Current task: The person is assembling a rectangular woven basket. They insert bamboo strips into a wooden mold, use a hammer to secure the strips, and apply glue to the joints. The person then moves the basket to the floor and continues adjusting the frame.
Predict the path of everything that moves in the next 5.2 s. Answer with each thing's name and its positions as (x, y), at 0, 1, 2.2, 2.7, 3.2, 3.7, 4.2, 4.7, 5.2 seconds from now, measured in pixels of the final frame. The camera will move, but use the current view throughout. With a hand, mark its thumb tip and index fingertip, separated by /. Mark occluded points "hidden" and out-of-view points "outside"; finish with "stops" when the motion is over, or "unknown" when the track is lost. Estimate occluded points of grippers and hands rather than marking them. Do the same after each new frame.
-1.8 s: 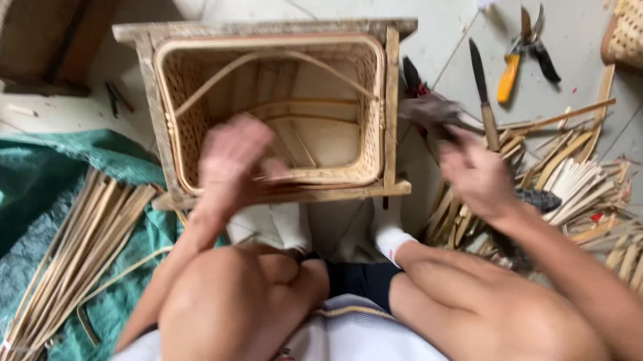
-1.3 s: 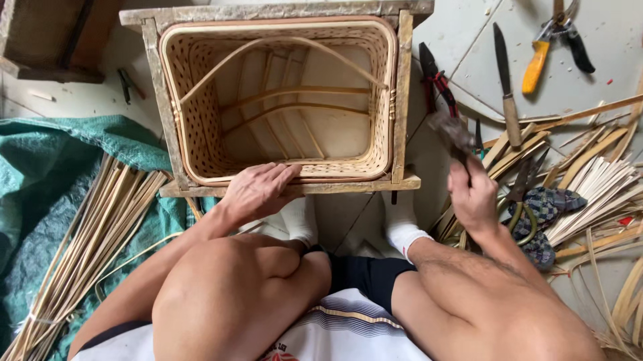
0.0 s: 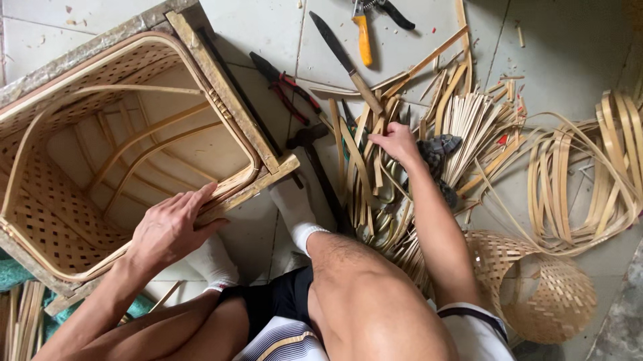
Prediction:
woven basket in wooden mold: (126, 155) (117, 157) (104, 159) stops
long arched bamboo strip: (387, 125) hidden (145, 150) (162, 141) (144, 149) stops
short bent bamboo strip: hidden hidden hidden hidden (241, 97) (289, 40) (177, 112) (162, 114) (157, 121)
left hand: (221, 224)/(214, 181) (34, 236)/outside (11, 244)/outside (31, 255)/(5, 232) (63, 223)/(17, 212) (175, 222)/(174, 185) (191, 232)/(186, 202) (203, 231)/(197, 203) (146, 80)/(104, 19)
right hand: (370, 138)/(382, 137) (313, 48)/(310, 45) outside (23, 227)/(21, 223) (231, 72)/(228, 58) (307, 50)/(298, 40) (173, 57)/(157, 25) (161, 66)/(143, 38) (141, 76)/(134, 54)

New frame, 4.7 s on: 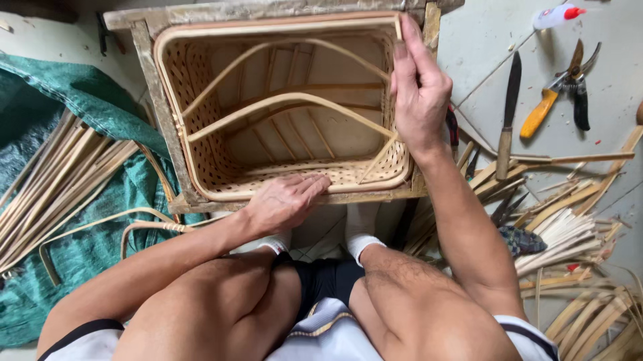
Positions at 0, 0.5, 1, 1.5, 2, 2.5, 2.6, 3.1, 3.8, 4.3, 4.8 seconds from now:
dark metal hammer: (407, 223) (407, 223) (407, 223) (407, 223) (407, 223) (407, 223) (407, 223) (407, 223) (407, 223) (471, 204) (51, 74)
short bent bamboo strip: (399, 110) (389, 115) (388, 110) (416, 87) (325, 74) (323, 71) (326, 71) (368, 113) (480, 55) stops
left hand: (315, 205)/(326, 179) (354, 51)/outside (275, 24)/outside (273, 50)/outside (222, 27)/(238, 38) (219, 35)/(235, 45) (229, 35)/(236, 39) outside/(280, 0) (290, 39)/outside (268, 9)/outside (273, 32)/outside
right hand: (401, 58)/(406, 25) (381, 58)/(386, 34) (380, 59)/(382, 32) (403, 42)/(391, 36) (305, 19)/(306, 49) (300, 24)/(296, 60) (300, 20)/(295, 57) (359, 70)/(361, 53) (457, 174)/(461, 187) (474, 204)/(475, 198) (165, 79)/(141, 30)

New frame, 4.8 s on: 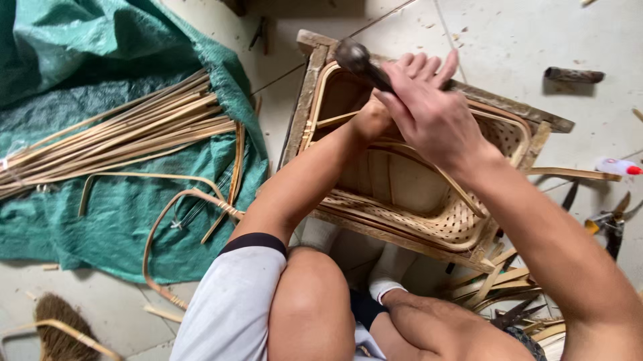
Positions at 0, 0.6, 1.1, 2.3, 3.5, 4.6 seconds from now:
dark metal hammer: (370, 70) (341, 66) (325, 95) (451, 276) (424, 283) (424, 283)
short bent bamboo strip: (573, 173) (573, 173) (573, 173) (573, 173) (479, 202) (484, 191)
left hand: (438, 95)/(431, 58) (450, 117)/(441, 48) (454, 106)/(429, 54) (448, 153)/(467, 130) (365, 243)/(377, 225) (414, 149)/(452, 145)
right hand: (385, 97)/(390, 60) (357, 93)/(357, 57) (345, 118)/(341, 85) (436, 285)/(447, 274) (498, 174)/(511, 151) (515, 244)/(507, 252)

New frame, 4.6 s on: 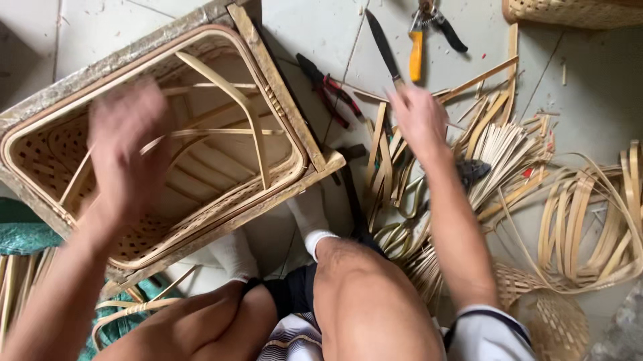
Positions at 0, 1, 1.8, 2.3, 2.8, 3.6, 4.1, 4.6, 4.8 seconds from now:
short bent bamboo strip: hidden (408, 152) (441, 129) (199, 125) (195, 122) (232, 121) (180, 90) stops
short bent bamboo strip: (377, 97) (377, 97) (377, 97) (377, 97) (377, 97) (377, 97) (416, 112) (325, 144) (180, 130)
left hand: (170, 121)/(159, 96) (236, 224)/(229, 196) (240, 232)/(228, 196) (235, 229)/(229, 201) (220, 207)/(209, 188) (168, 80)/(177, 51) (229, 242)/(211, 202) (216, 237)/(204, 207) (213, 234)/(204, 209)
right hand: (391, 95)/(395, 107) (409, 128)/(413, 137) (473, 77)/(467, 65) (197, 64)/(191, 34) (194, 66)/(189, 43) (216, 112)/(209, 83) (451, 134)/(456, 130) (290, 55)/(289, 27) (141, 65)/(130, 31)

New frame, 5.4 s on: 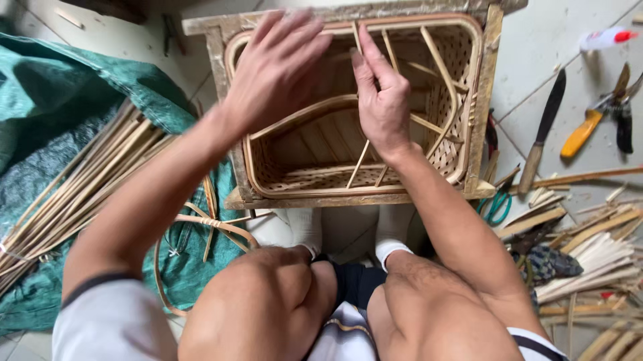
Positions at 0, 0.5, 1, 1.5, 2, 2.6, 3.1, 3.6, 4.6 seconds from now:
dark metal hammer: (439, 227) (439, 227) (439, 227) (439, 227) hidden hidden hidden hidden (445, 198)
woven basket in wooden mold: (354, 108) (354, 108) (354, 108) (352, 99) (380, 94) (386, 97) stops
short bent bamboo strip: (367, 110) (364, 113) (390, 91) stops
short bent bamboo strip: hidden hidden (526, 214) (624, 202) (357, 108) (352, 103) (357, 107) (347, 107) (338, 93)
left hand: (315, 79)/(325, 45) (325, 46)/(350, 21) (295, 219)/(293, 174) (303, 203)/(306, 183) (313, 208)/(320, 180) (279, 83)/(281, 47) (300, 38)/(328, 12) (298, 48)/(316, 28) (312, 201)/(331, 189)
right hand: (356, 59)/(361, 29) (342, 61)/(344, 37) (562, 187)/(570, 188) outside (340, 38)/(347, 4) (333, 46)/(335, 17) (326, 45)/(327, 22) (346, 92)/(350, 63) (435, 232)/(444, 229)

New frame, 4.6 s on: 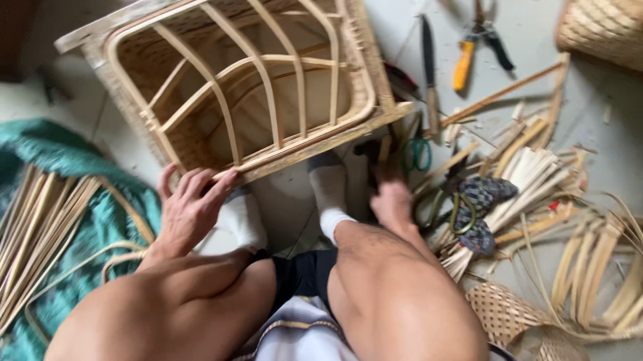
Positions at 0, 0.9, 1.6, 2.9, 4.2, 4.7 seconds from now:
dark metal hammer: (377, 160) (414, 159) (223, 179) (383, 116) (119, 107) outside
woven basket in wooden mold: (241, 75) (243, 62) (234, 57) (230, 75) (220, 51) (227, 69)
left hand: (222, 190)/(233, 172) (180, 173)/(153, 143) (147, 167)/(143, 146) (163, 170)/(155, 153) (167, 151)/(106, 129) (154, 137)/(95, 111)
right hand: (376, 196)/(384, 190) (406, 175)/(408, 172) (219, 189)/(200, 167) (375, 130)/(379, 118) (113, 122)/(87, 95) (113, 9)/outside

